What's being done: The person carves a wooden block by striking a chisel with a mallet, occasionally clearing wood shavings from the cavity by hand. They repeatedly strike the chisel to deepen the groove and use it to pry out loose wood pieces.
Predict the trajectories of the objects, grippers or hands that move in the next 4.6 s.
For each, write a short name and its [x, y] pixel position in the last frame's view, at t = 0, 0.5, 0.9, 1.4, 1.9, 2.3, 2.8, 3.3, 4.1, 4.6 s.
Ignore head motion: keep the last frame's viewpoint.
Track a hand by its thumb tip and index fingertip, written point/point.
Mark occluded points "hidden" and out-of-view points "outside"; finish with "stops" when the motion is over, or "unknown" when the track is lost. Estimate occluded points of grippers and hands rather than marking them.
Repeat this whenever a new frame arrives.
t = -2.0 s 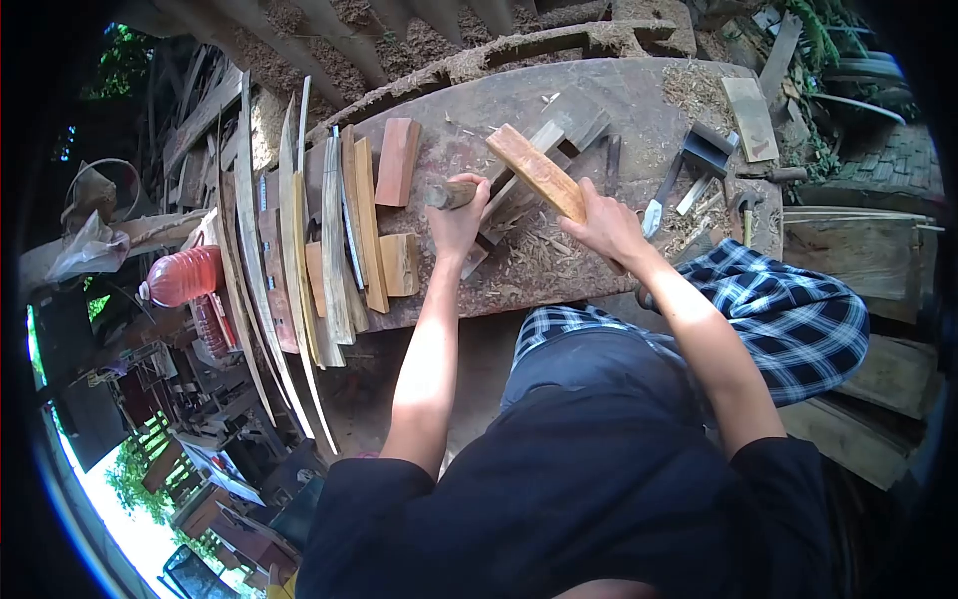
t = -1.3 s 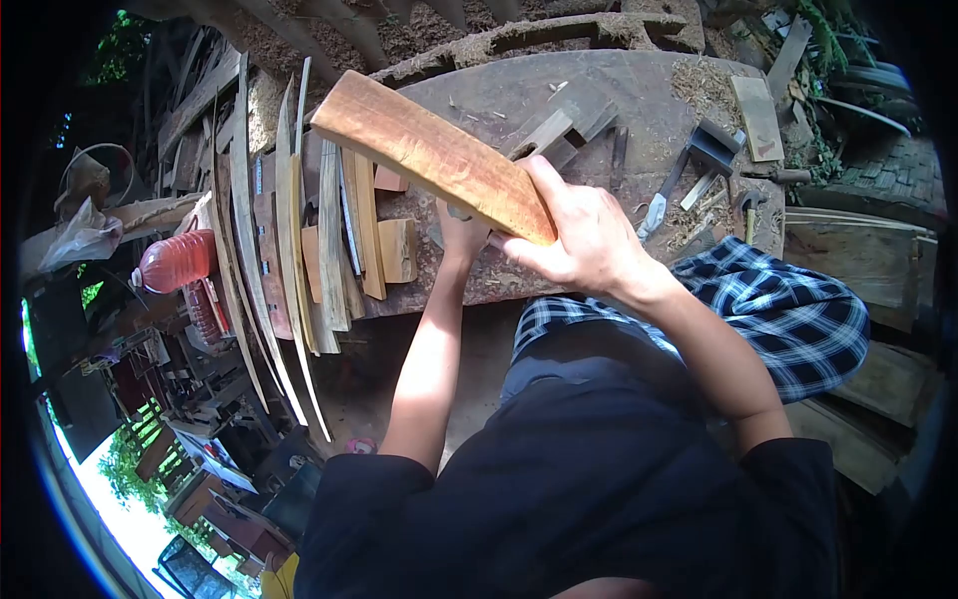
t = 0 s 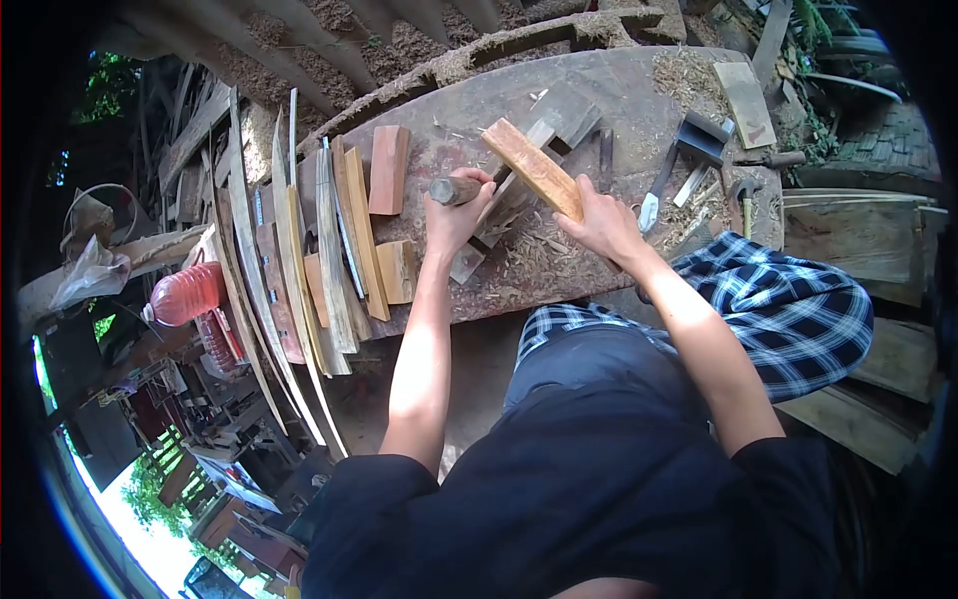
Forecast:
orange-brown wooden block mallet: [548, 183] [540, 158] [490, 160] [540, 184] [542, 168] [486, 189] [550, 175] [544, 169] [475, 216] [553, 184]
wooden-handled chisel: [458, 190] [462, 171] [470, 195] [443, 228] [467, 207] [465, 212] [447, 222] [457, 218] [441, 237] [432, 249]
left hand: [491, 185]/[487, 180] [489, 175]/[486, 173] [502, 186]/[493, 177] [475, 207]/[471, 202] [489, 200]/[483, 196] [487, 196]/[485, 193] [475, 206]/[471, 204] [480, 200]/[475, 198] [484, 207]/[472, 197] [462, 223]/[457, 215]
right hand: [559, 218]/[583, 192] [536, 184]/[561, 163] [507, 206]/[534, 165] [555, 218]/[578, 189] [547, 202]/[571, 173] [515, 238]/[535, 191] [562, 211]/[587, 188] [554, 206]/[579, 182] [514, 270]/[528, 210] [566, 218]/[590, 192]

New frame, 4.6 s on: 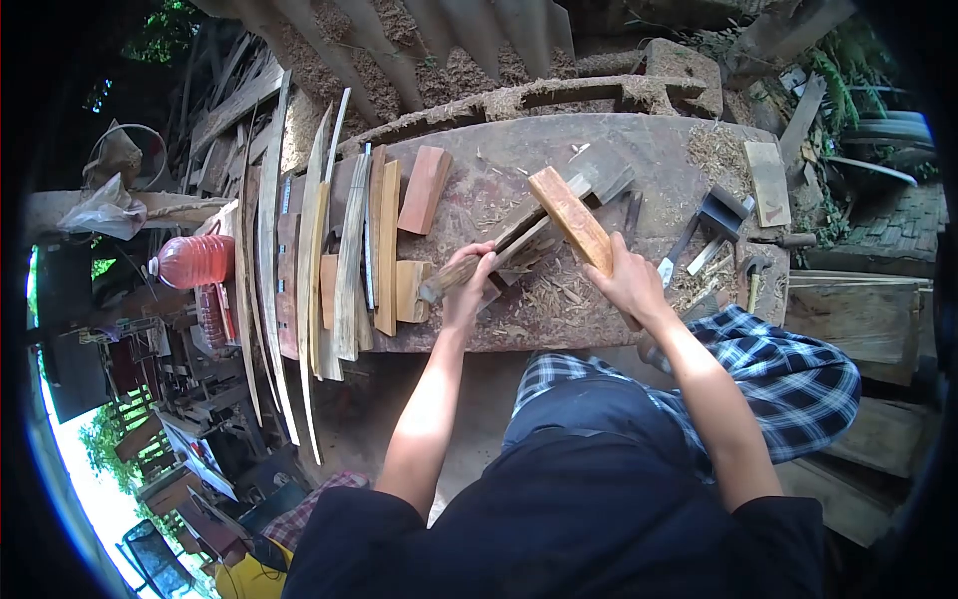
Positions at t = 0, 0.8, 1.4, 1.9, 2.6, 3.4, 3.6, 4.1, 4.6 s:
orange-brown wooden block mallet: [582, 235] [583, 237] [526, 223] [577, 231] [581, 243] [481, 237] [512, 223] [575, 236] [538, 190]
wooden-handled chisel: [457, 274] [490, 245] [479, 252] [470, 258] [460, 252] [472, 250] [474, 250] [480, 260] [510, 222]
left hand: [491, 255]/[487, 247] [522, 237]/[520, 232] [542, 237]/[539, 223] [508, 244]/[502, 240] [492, 241]/[484, 243] [498, 237]/[496, 234] [496, 245]/[489, 242] [509, 243]/[504, 242] [527, 229]/[520, 225]
right hand: [589, 269]/[615, 248] [590, 274]/[616, 250] [560, 277]/[581, 221] [579, 264]/[605, 244] [588, 280]/[613, 253] [518, 287]/[530, 235] [532, 280]/[553, 240] [583, 271]/[608, 249] [539, 242]/[568, 213]

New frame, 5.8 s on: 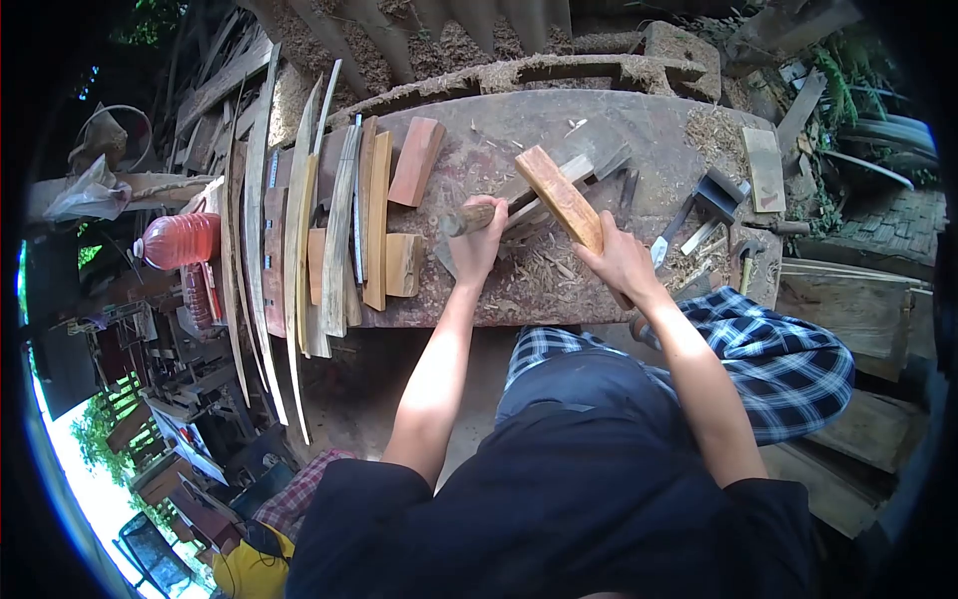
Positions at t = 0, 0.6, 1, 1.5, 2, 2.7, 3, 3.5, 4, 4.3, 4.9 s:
orange-brown wooden block mallet: [570, 211] [571, 210] [571, 210] [570, 219] [596, 216] [644, 224] [627, 224] stops
wooden-handled chisel: [470, 219] [437, 221] [478, 231] [485, 238] [483, 237] [483, 229] [484, 228] [450, 368] [514, 414] [598, 349] [660, 245]
left hand: [502, 204]/[497, 205] [469, 203]/[464, 206] [483, 242]/[471, 222] [478, 250]/[472, 225] [473, 247]/[470, 225] [481, 242]/[472, 219] [486, 243]/[474, 218] [444, 368]/[449, 356] [501, 409]/[523, 396] [469, 374]/[479, 354] [438, 370]/[433, 348]
right hand: [578, 248]/[603, 225] [579, 246]/[604, 226] [581, 249]/[606, 225] [576, 259]/[602, 232] [581, 250]/[606, 244] [635, 251]/[666, 249] [607, 307]/[627, 289] [512, 342]/[493, 351] [509, 437]/[518, 410] [578, 371]/[587, 372] [642, 268]/[665, 250]

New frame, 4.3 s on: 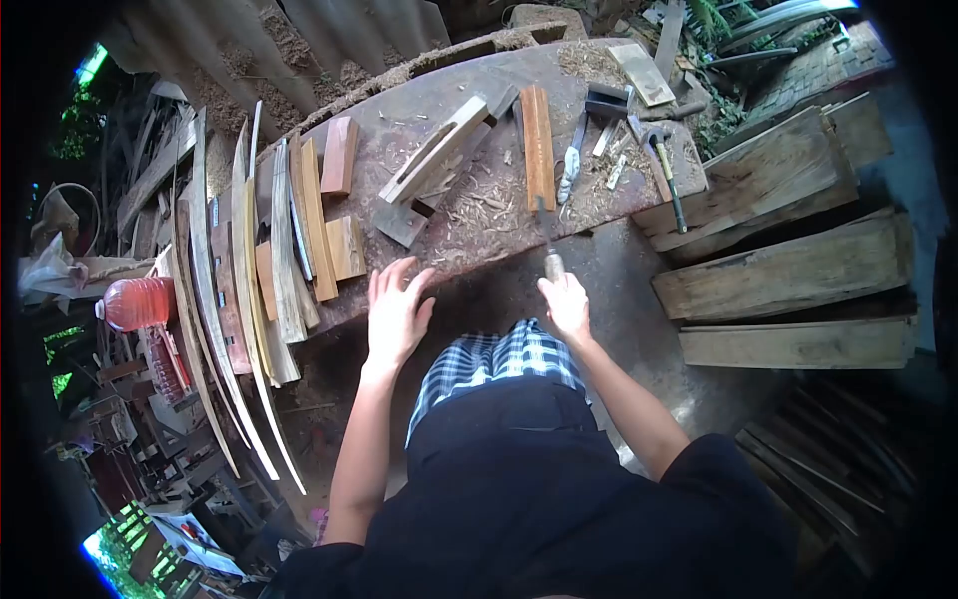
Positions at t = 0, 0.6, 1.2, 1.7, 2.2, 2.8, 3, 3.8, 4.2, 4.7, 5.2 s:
wooden-handled chisel: [551, 258] [570, 152] [586, 148] [586, 148] [586, 148] [586, 148] [586, 148] [586, 148] [591, 162] [492, 135] [354, 119]
pale slotted wooden workpiece: [434, 148] [434, 148] [434, 148] [429, 149] [438, 157] [449, 143] [445, 138] [441, 133] [437, 141] [435, 126] [435, 126]
left hand: [428, 303]/[429, 269] [397, 314]/[386, 292] [384, 306]/[359, 285] [416, 201]/[402, 175] [405, 199]/[390, 176] [426, 175]/[410, 162] [432, 158]/[423, 167] [416, 176]/[415, 158] [412, 187]/[411, 165] [488, 156]/[498, 117] [372, 97]/[373, 109]
right hand: [540, 282]/[551, 285] [561, 173]/[575, 150] [517, 158]/[510, 141] [517, 158]/[511, 149] [518, 153]/[512, 144] [518, 146]/[511, 131] [490, 164]/[485, 157] [572, 182]/[581, 162] [595, 184]/[609, 172] [512, 152]/[511, 128] [526, 172]/[558, 149]

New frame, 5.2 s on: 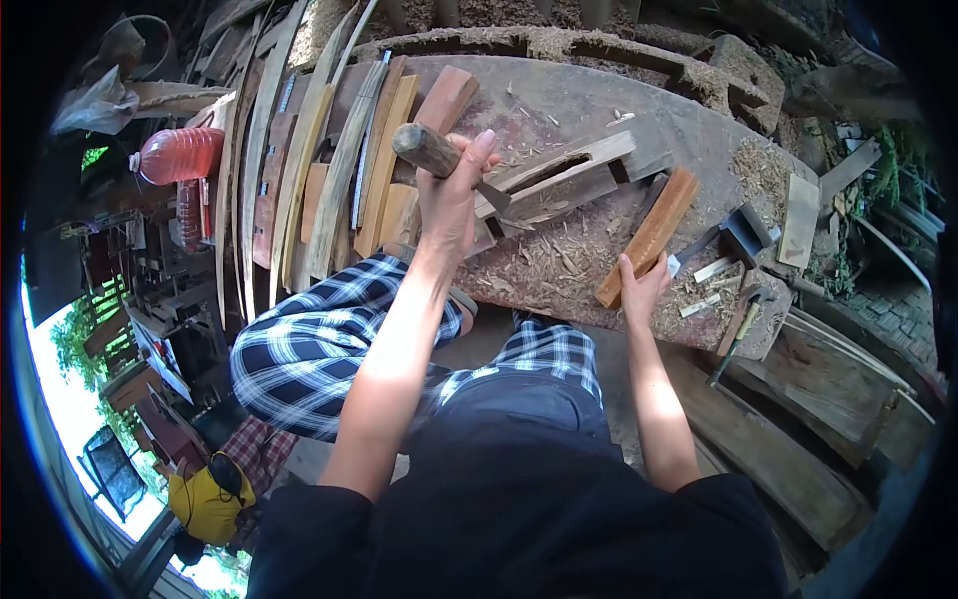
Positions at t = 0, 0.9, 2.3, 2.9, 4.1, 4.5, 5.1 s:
orange-brown wooden block mallet: [650, 237] [652, 238] [603, 168] [606, 190] hidden [600, 161] [619, 180]
wooden-handled chisel: [449, 163] [530, 175] [494, 175] [514, 183] [509, 206] [520, 200] [479, 195]
left hand: [487, 138]/[481, 156] [573, 192]/[562, 162] [529, 177]/[522, 168] [540, 183]/[537, 177] [536, 204]/[534, 191] [542, 201]/[539, 189] [520, 195]/[519, 184]
right hand: [620, 257]/[667, 252] [615, 257]/[659, 253] [591, 212]/[631, 164] [597, 226]/[633, 187] unknown

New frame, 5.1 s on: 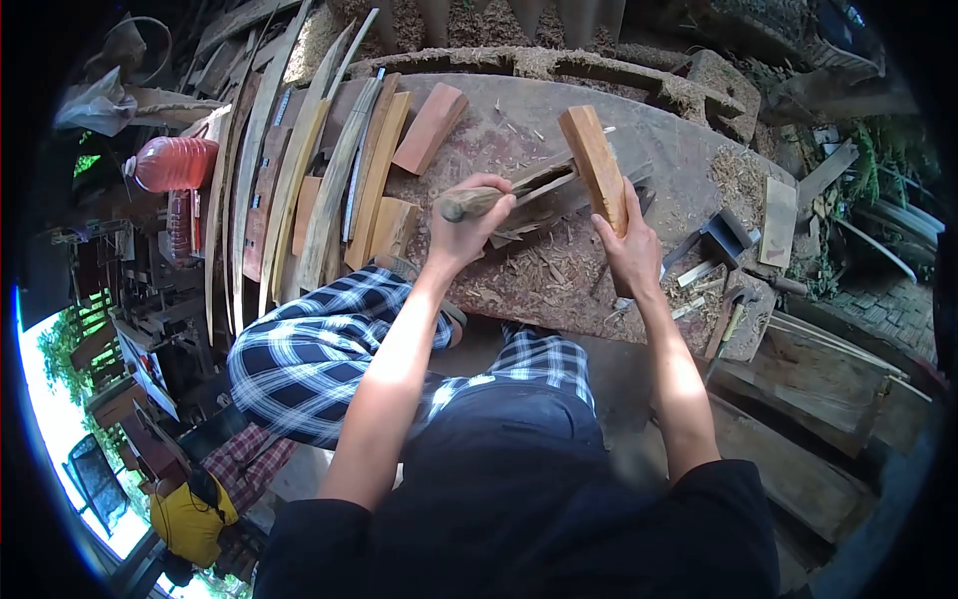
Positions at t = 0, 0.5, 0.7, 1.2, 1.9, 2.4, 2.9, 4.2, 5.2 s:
orange-brown wooden block mallet: [603, 187] [601, 200] [582, 174] [585, 181] [595, 196] [592, 197] [595, 198] [593, 196] [595, 183]
wooden-handled chisel: [473, 202] [500, 206] [512, 201] [484, 195] [477, 188] [470, 193] [472, 192] [474, 210] [446, 217]
left hand: [511, 201]/[510, 191] [526, 207]/[524, 193] [532, 205]/[528, 191] [516, 197]/[511, 187] [511, 189]/[506, 183] [499, 194]/[495, 190] [497, 195]/[494, 191] [499, 211]/[498, 202] [480, 212]/[479, 205]
right hand: [595, 218]/[628, 174] [591, 228]/[625, 190] [569, 227]/[614, 163] [577, 218]/[612, 166] [588, 231]/[621, 188] [587, 230]/[619, 187] [585, 229]/[619, 187] [588, 226]/[620, 183] [588, 211]/[620, 173]

